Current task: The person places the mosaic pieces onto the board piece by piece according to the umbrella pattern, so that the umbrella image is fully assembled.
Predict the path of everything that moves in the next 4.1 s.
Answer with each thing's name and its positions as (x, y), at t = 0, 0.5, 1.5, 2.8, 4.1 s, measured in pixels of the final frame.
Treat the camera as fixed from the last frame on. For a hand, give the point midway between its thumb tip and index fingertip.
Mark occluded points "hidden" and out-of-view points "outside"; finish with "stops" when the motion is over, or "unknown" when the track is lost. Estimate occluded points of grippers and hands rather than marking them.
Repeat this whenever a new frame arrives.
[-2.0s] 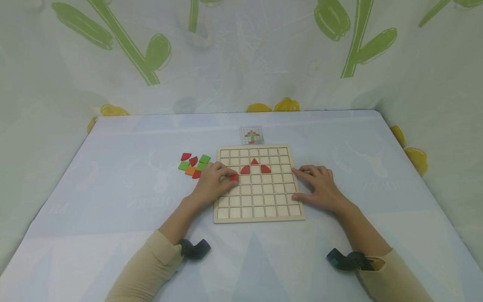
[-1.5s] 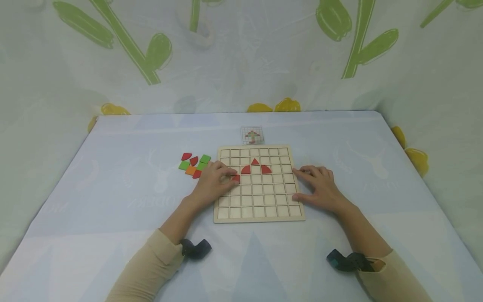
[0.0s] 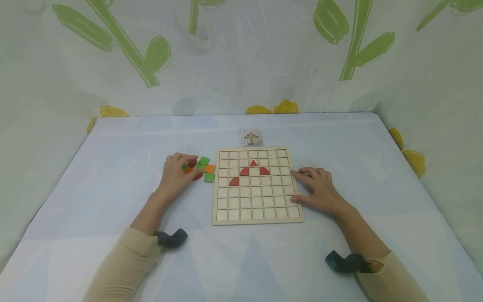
left hand: (198, 165) (185, 159) (182, 154) (187, 155) (183, 156)

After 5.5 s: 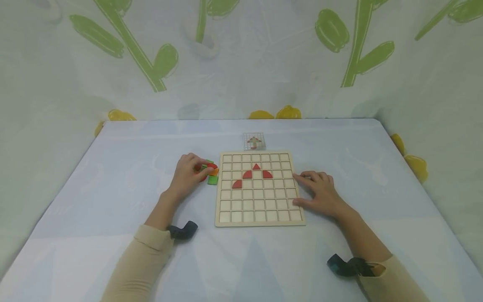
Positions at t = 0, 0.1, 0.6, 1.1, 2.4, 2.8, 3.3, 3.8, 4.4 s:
red quarter-circle tile: (212, 166) (214, 167) (225, 169) (241, 174) (275, 181) (279, 182) stops
left hand: (209, 168) (212, 169) (223, 171) (238, 175) (274, 181) (277, 183) (278, 184) (275, 182) (260, 178)

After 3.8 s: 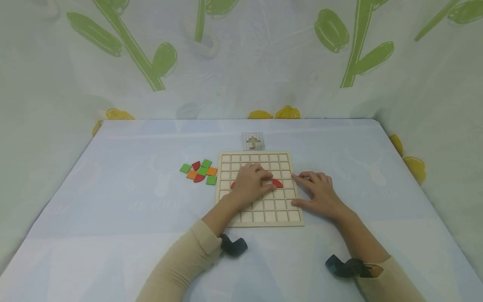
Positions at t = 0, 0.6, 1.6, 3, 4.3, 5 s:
red quarter-circle tile: (196, 166) (196, 166) hidden (196, 163) (203, 166) (219, 172)
left hand: (273, 183) (259, 178) (222, 170) (192, 165) (201, 168) (217, 176)

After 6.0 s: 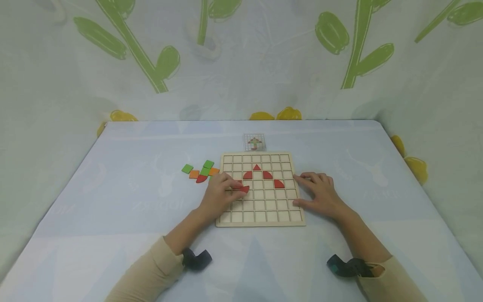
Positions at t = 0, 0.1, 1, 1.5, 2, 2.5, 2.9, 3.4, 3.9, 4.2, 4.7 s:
red quarter-circle tile: (244, 189) (247, 191) (257, 206) (260, 213) stops
left hand: (243, 193) (245, 195) (255, 209) (258, 217) (259, 219) (257, 216) (251, 206) (240, 196) (222, 187) (212, 182) (199, 178)

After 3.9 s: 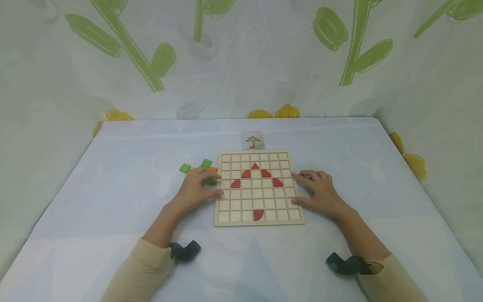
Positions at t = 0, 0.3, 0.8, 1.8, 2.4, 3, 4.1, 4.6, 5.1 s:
red quarter-circle tile: (199, 178) (199, 178) (200, 177) (200, 179) (200, 181) (205, 183) (225, 195) (236, 201) (245, 210)
left hand: (220, 186) (210, 182) (197, 178) (198, 181) (203, 185) (207, 186) (228, 199) (238, 205) (248, 212)

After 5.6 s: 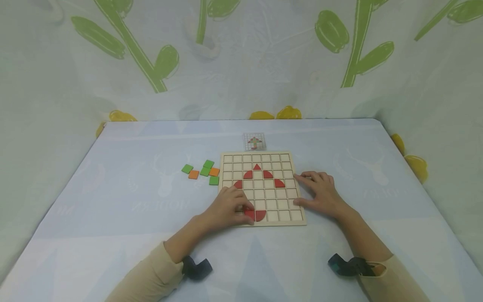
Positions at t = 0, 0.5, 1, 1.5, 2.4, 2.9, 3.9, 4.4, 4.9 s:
left hand: (253, 218) (253, 218) (253, 217) (247, 205) (229, 184) (218, 177) (212, 170) stops

